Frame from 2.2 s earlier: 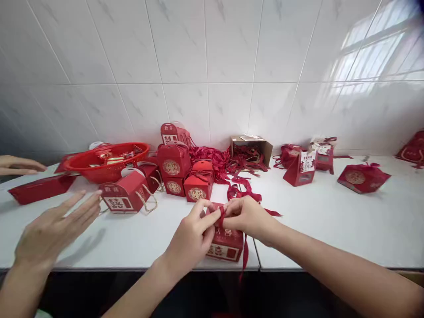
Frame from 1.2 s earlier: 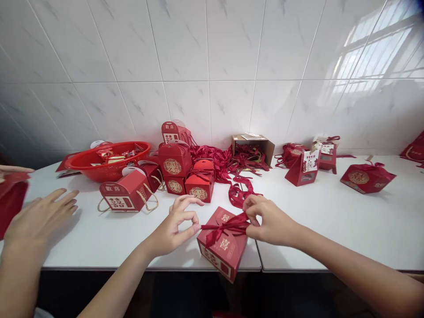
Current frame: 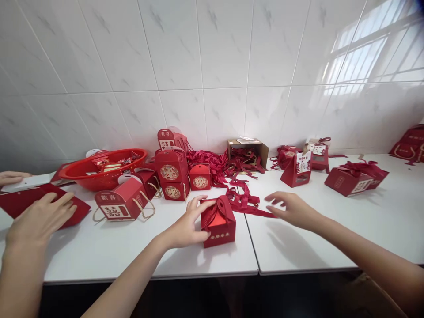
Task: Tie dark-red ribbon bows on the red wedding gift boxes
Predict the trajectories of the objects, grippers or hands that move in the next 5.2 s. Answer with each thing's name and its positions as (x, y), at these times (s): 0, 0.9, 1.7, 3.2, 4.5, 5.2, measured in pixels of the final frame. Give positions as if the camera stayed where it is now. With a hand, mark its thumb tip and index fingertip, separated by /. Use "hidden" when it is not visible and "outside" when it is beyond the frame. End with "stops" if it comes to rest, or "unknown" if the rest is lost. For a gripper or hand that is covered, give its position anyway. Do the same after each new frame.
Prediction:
red cube gift box with cord handles: (218, 223) (225, 230) (225, 238) (223, 238) (233, 248) (234, 243)
dark-red satin ribbon: (255, 210) (359, 135) (247, 219) (240, 226) (219, 218) (218, 219)
left hand: (206, 232)/(217, 203) (212, 225)/(227, 218) (224, 222)/(232, 216) (212, 203)/(220, 199) (209, 225)/(213, 219) (183, 235)/(183, 243)
right hand: (267, 206)/(263, 202) (409, 105)/(376, 97) (243, 224)/(241, 230) (227, 205)/(224, 214) (212, 221)/(215, 230) (246, 208)/(244, 207)

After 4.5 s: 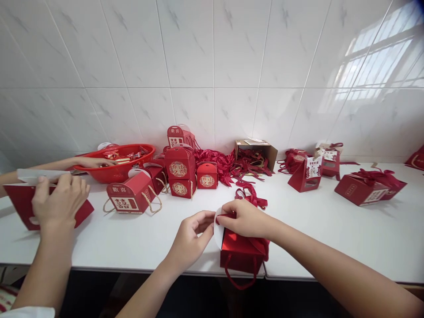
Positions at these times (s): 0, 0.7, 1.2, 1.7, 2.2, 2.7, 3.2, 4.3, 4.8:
dark-red satin ribbon: (229, 216) (226, 217) (243, 226) (243, 223) (241, 213) (242, 214) (242, 214) (244, 186) (242, 224)
left hand: (218, 223)/(222, 218) (190, 231)/(190, 239) (233, 223)/(225, 223) (212, 219)/(202, 239) (202, 191)/(204, 187) (220, 159)/(221, 153) (229, 143)/(227, 143) (229, 177)/(228, 166) (197, 216)/(196, 215)
right hand: (221, 219)/(224, 229) (257, 209)/(254, 207) (260, 227)/(268, 237) (276, 232)/(284, 246) (283, 196)/(279, 200) (281, 167)/(275, 163) (269, 147)/(260, 147) (270, 186)/(255, 182) (294, 215)/(287, 207)

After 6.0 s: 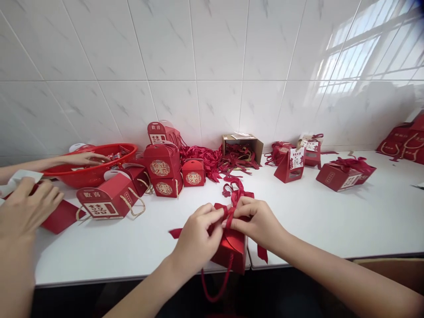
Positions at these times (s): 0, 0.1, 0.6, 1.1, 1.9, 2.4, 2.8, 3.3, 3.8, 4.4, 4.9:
red cube gift box with cord handles: (231, 245) (232, 239) (232, 240) (229, 238) (297, 218) (312, 177) stops
red cube gift box with cord handles: (193, 173) (193, 173) (193, 173) (193, 173) (193, 173) (195, 173) (208, 212) (204, 215) (211, 229) (212, 244) (208, 242)
dark-red satin ribbon: (229, 216) (228, 218) (228, 216) (225, 225) (297, 211) (316, 168) stops
dark-red satin ribbon: hidden hidden hidden hidden (238, 196) (236, 195) (238, 200) (263, 228) (276, 231) (231, 222) (228, 214)
left hand: (221, 220)/(227, 228) (220, 225)/(231, 227) (223, 220)/(229, 228) (213, 219)/(206, 232) (199, 185)/(191, 176) (205, 176)/(197, 170) (216, 214)/(207, 187) (244, 271)/(243, 280) (208, 223)/(214, 208) (216, 224)/(222, 223) (205, 219)/(206, 211)
right hand: (226, 221)/(227, 227) (226, 223)/(225, 227) (234, 228)/(231, 226) (249, 226)/(250, 222) (301, 220)/(293, 189) (242, 206)/(234, 212) (243, 194)/(241, 197) (300, 146)/(312, 155) (252, 181)/(252, 179) (224, 219)/(227, 217) (228, 197)/(229, 207)

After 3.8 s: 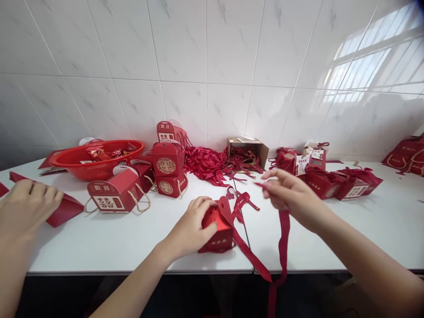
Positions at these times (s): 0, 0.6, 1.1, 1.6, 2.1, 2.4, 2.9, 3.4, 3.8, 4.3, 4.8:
red cube gift box with cord handles: (217, 229) (219, 242) (216, 240) (218, 245) (225, 250) (224, 245) (224, 240) (224, 241) (224, 242) (224, 240) (224, 244)
dark-red satin ribbon: (284, 234) (238, 223) (239, 214) (212, 212) (202, 228) (204, 222) (232, 225) (227, 221) (224, 220) (223, 216) (226, 214)
left hand: (214, 222)/(221, 208) (223, 224)/(228, 223) (214, 217)/(215, 209) (198, 214)/(197, 210) (202, 212)/(203, 222) (164, 229)/(165, 235) (212, 221)/(203, 228) (193, 226)/(186, 243) (190, 207)/(193, 203) (176, 181)/(179, 177) (199, 152)/(202, 156)
right hand: (261, 183)/(261, 181) (231, 220)/(235, 217) (241, 197)/(241, 207) (216, 215)/(219, 225) (207, 217)/(208, 222) (244, 219)/(244, 211) (244, 222)/(259, 234) (258, 229)/(263, 231) (247, 227)/(242, 220) (274, 177)/(271, 173) (255, 155)/(248, 154)

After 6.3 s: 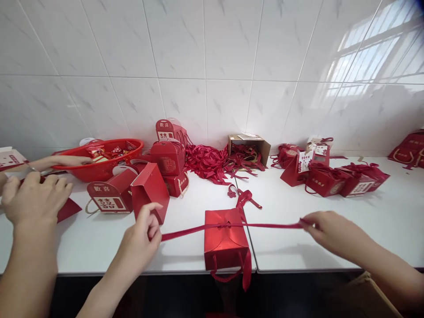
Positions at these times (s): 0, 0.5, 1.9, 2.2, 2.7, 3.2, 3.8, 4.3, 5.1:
red cube gift box with cord handles: (226, 238) (226, 235) (226, 231) (229, 242) (228, 255) (223, 250) (226, 243) (245, 209) (315, 186)
plain red triangular gift box: (150, 192) (150, 192) (150, 192) (150, 192) (150, 192) (150, 192) (150, 192) (152, 191) (197, 213)
dark-red satin ribbon: (228, 225) (225, 217) (224, 216) (228, 222) (225, 232) (221, 233) (225, 227) (247, 189) (323, 175)
narrow dark-red ribbon: (247, 261) (247, 261) (247, 261) (247, 261) (247, 261) (247, 261) (247, 261) (247, 261) (244, 223)
left hand: (162, 227)/(166, 209) (206, 217)/(203, 225) (214, 224)/(225, 214) (219, 231)/(231, 229) (221, 233)/(226, 244) (212, 222)/(211, 239) (204, 221)/(199, 227) (151, 180)/(125, 172) (192, 197)/(183, 196)
right hand: (299, 221)/(300, 229) (243, 222)/(238, 208) (225, 224)/(223, 224) (235, 233)/(234, 229) (236, 244)/(232, 242) (242, 229)/(244, 231) (250, 229)/(238, 215) (260, 222)/(257, 180) (246, 234)/(250, 239)

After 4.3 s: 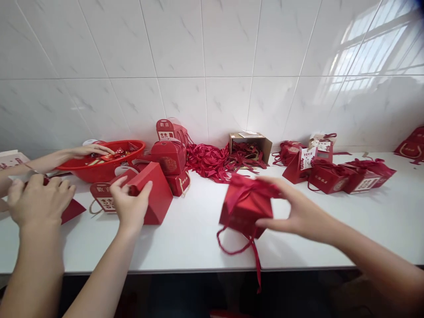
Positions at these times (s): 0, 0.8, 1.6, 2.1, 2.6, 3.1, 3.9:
red cube gift box with cord handles: (246, 208) (318, 184) stops
plain red triangular gift box: (153, 193) (198, 213) (194, 202) (199, 185) (204, 169) (209, 151) (222, 160)
dark-red satin ribbon: (248, 188) (326, 172) stops
narrow dark-red ribbon: (256, 256) (245, 223) (255, 199) stops
bride-and-groom picture card: hidden hidden (246, 134) (246, 134) (237, 127) (223, 129) (225, 148)
small white tag with red characters: hidden hidden hidden hidden (246, 122) (226, 136) (244, 128)
left hand: (152, 182)/(125, 174) (192, 198)/(184, 196) (191, 188)/(181, 187) unknown
right hand: (261, 222)/(257, 178) (247, 233)/(252, 239) (260, 184)/(257, 186) (244, 145)/(247, 143) (243, 127)/(242, 123) (247, 127)/(243, 143) (228, 132)/(238, 127)

